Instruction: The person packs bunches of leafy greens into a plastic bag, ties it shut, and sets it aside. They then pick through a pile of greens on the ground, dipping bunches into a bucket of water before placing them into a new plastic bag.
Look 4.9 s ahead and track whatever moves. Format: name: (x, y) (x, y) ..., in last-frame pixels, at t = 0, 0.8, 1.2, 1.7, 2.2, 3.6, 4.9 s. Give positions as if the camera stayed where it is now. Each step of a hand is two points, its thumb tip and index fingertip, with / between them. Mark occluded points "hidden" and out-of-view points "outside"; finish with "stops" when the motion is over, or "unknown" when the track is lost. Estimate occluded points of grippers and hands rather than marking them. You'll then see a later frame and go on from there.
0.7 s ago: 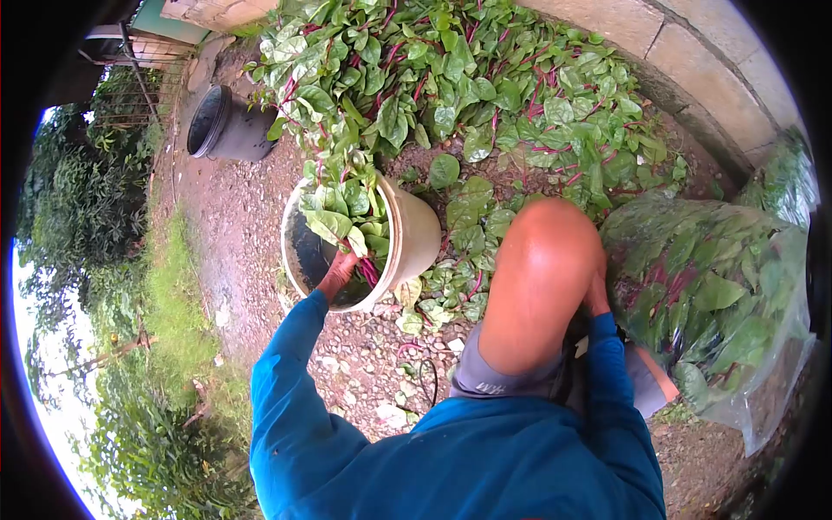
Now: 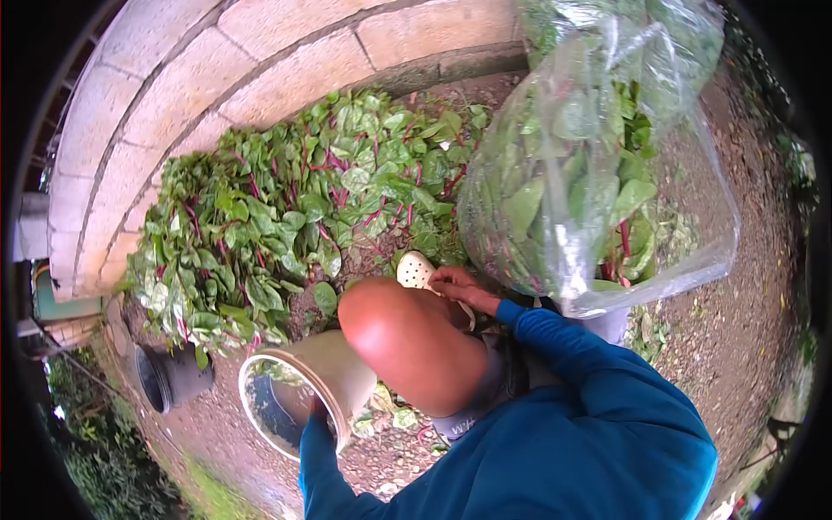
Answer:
bunch of red-stemmed leafy greens: (283, 376) (252, 420) (161, 319) (225, 155) (268, 122) hidden (607, 170)
open clear plastic bag of greens: (588, 182) (588, 182) (588, 182) (588, 182) (588, 182) (580, 164) (620, 178)
left hand: (321, 378)/(333, 381) (243, 437)/(233, 444) (156, 335)/(139, 339) (200, 187)/(177, 187) (244, 150)/(210, 150) unknown
right hand: (433, 283)/(431, 283) (432, 285)/(429, 285) (435, 278)/(432, 280) (449, 286)/(441, 291) (646, 470)/(643, 463) (617, 2)/(626, 13) (623, 5)/(627, 18)

